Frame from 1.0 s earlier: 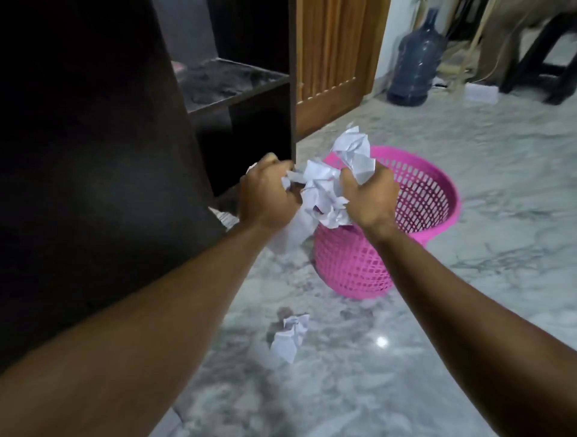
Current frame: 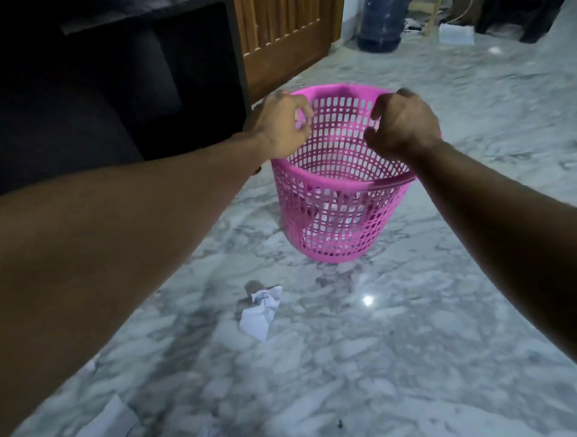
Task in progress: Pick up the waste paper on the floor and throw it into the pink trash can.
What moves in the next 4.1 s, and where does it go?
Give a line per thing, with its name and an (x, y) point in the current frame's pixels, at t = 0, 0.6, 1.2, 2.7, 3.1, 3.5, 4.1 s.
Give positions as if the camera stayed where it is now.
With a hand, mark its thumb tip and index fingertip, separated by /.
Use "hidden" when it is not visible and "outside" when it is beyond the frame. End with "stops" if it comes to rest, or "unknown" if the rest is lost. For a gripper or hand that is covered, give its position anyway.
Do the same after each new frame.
crumpled white paper: (261, 312) (261, 312) (212, 329) hidden hidden hidden hidden
long torn white paper: (110, 420) (110, 420) outside outside outside (128, 240) (322, 122)
crumpled lined paper: hidden outside outside outside outside (186, 229) hidden
left hand: (304, 126)/(308, 119) outside/(227, 402) (138, 427)/outside outside outside (126, 241)/(124, 239) (344, 123)/(300, 114)
right hand: (372, 129)/(380, 114) (232, 350)/(239, 303) (172, 356)/(182, 334) outside outside (164, 239)/(178, 226) (335, 125)/(366, 129)

